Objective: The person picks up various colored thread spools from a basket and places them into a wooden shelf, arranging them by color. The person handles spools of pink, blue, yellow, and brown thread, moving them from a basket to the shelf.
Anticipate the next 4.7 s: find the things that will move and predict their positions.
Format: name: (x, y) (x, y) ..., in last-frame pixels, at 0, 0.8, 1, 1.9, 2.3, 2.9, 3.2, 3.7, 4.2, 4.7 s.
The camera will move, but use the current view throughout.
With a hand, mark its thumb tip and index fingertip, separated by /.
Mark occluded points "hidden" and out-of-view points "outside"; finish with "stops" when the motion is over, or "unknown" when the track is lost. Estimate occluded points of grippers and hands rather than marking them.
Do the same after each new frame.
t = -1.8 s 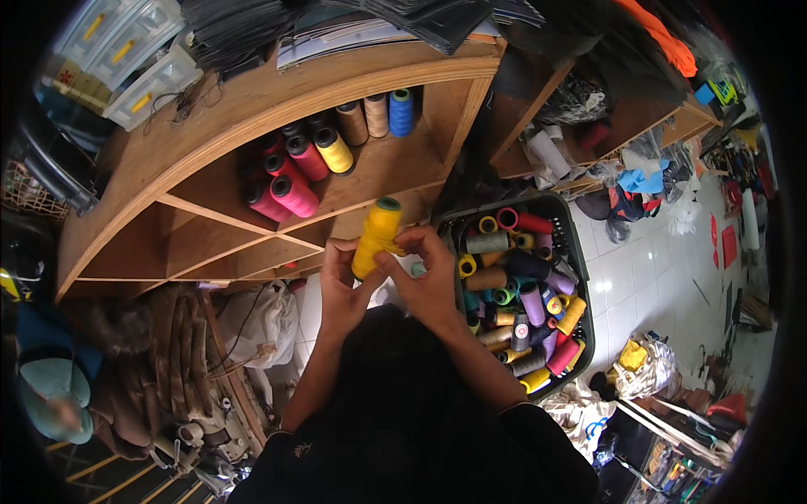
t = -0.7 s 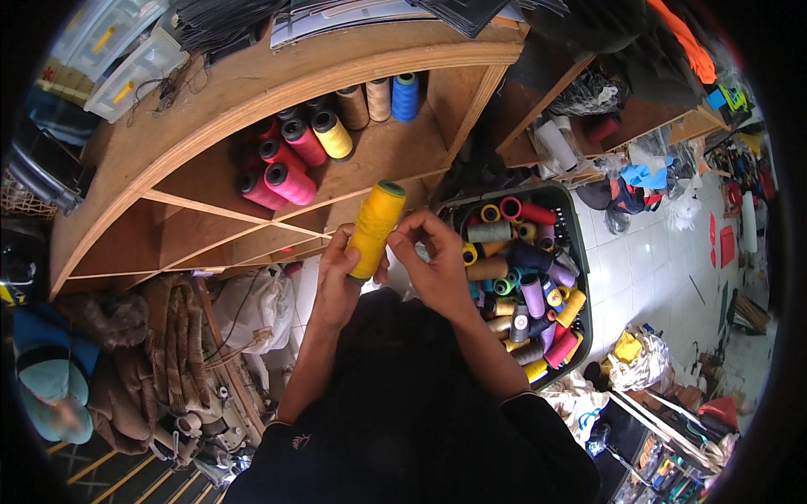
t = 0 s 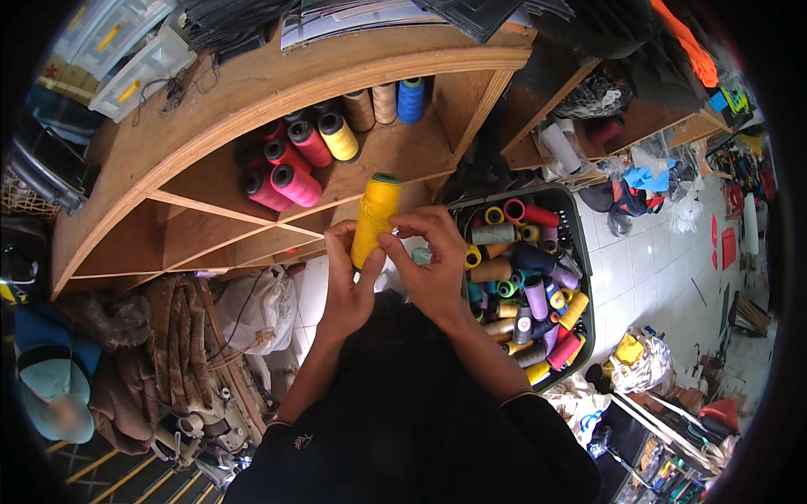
golden yellow thread spool with green core: (375, 220) (373, 218) (383, 213) (368, 121) stops
left hand: (374, 249)/(362, 226) (374, 244)/(371, 224) (390, 242)/(374, 217) (393, 157)/(361, 136) (387, 160)/(362, 146) (373, 167)/(348, 156) (367, 158)/(338, 149) (377, 167)/(343, 157) (291, 465)/(378, 416) (294, 362)/(314, 365)
right hand: (391, 239)/(397, 222) (387, 245)/(400, 210) (381, 248)/(401, 207) (367, 143)/(382, 115) (372, 146)/(387, 121) (368, 166)/(384, 142) (368, 155)/(390, 129) (370, 150)/(389, 125) (398, 236)/(406, 226) (454, 301)/(461, 295)

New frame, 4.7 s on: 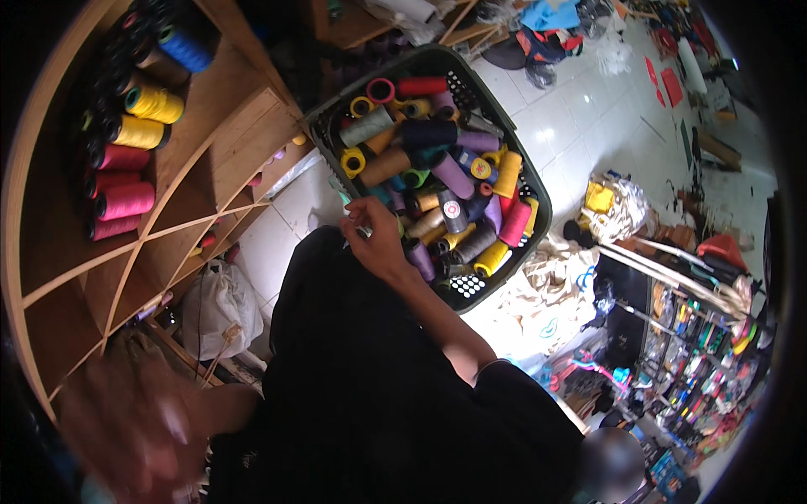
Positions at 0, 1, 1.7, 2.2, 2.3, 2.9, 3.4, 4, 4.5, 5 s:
gray thread spool: (366, 127) (377, 128) (477, 105) (482, 100) (482, 100) (482, 100) (482, 100) hidden hidden hidden
red thread spool: (422, 86) (422, 86) (422, 86) (420, 88) (422, 90) (414, 219) (419, 225) stops
black thread spool: hidden hidden hidden hidden hidden hidden hidden (446, 72) (383, 157) (316, 187)
left hand: (102, 394)/(117, 390) (279, 334)/(281, 337) (278, 324)/(278, 327) (278, 328)/(279, 330) (279, 330)/(280, 332) (268, 312)/(269, 316) (264, 316)/(268, 319) (275, 328)/(279, 332) (309, 206)/(305, 175) (324, 216)/(293, 191)
right hand: (348, 220)/(353, 209) (370, 129)/(388, 119) (473, 112)/(491, 116) (431, 99)/(439, 80) (429, 100)/(436, 82) (417, 233)/(429, 223) (435, 78)/(434, 69) (446, 66)/(452, 61) (421, 133)/(424, 104) (298, 160)/(312, 137)

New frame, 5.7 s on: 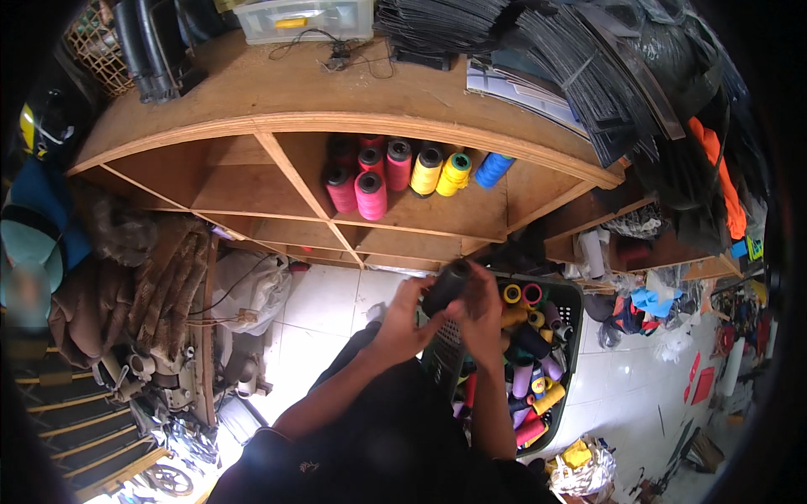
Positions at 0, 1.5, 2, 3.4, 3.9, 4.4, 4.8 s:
black thread spool: (448, 287) (397, 267) (392, 270) (522, 272) hidden hidden hidden
tan thread spool: hidden hidden hidden (414, 259) (390, 278) (391, 280) (402, 279)
left hand: (440, 314)/(431, 283) (402, 288)/(390, 262) (397, 291)/(387, 266) (419, 300)/(430, 288) (394, 312)/(390, 277) (394, 308)/(380, 261) (406, 301)/(396, 260)
right hand: (448, 299)/(468, 269) (466, 143)/(470, 136) (479, 138)/(487, 126) (522, 285)/(555, 264) (482, 143)/(494, 134) (452, 139)/(462, 105) (453, 139)/(466, 107)

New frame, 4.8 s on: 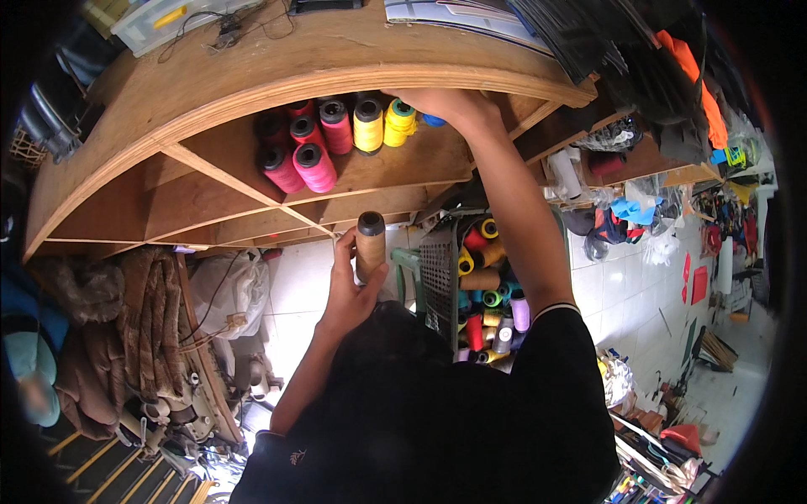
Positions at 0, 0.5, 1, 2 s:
tan thread spool: (369, 246) (373, 179) (422, 213) (487, 259)
left hand: (381, 266)/(358, 228) (394, 201)/(368, 171) (432, 232)/(417, 198) (427, 91)/(422, 61)
right hand: (385, 86)/(392, 49) (394, 156)/(407, 138) (430, 244)/(437, 202) (469, 267)/(488, 257)

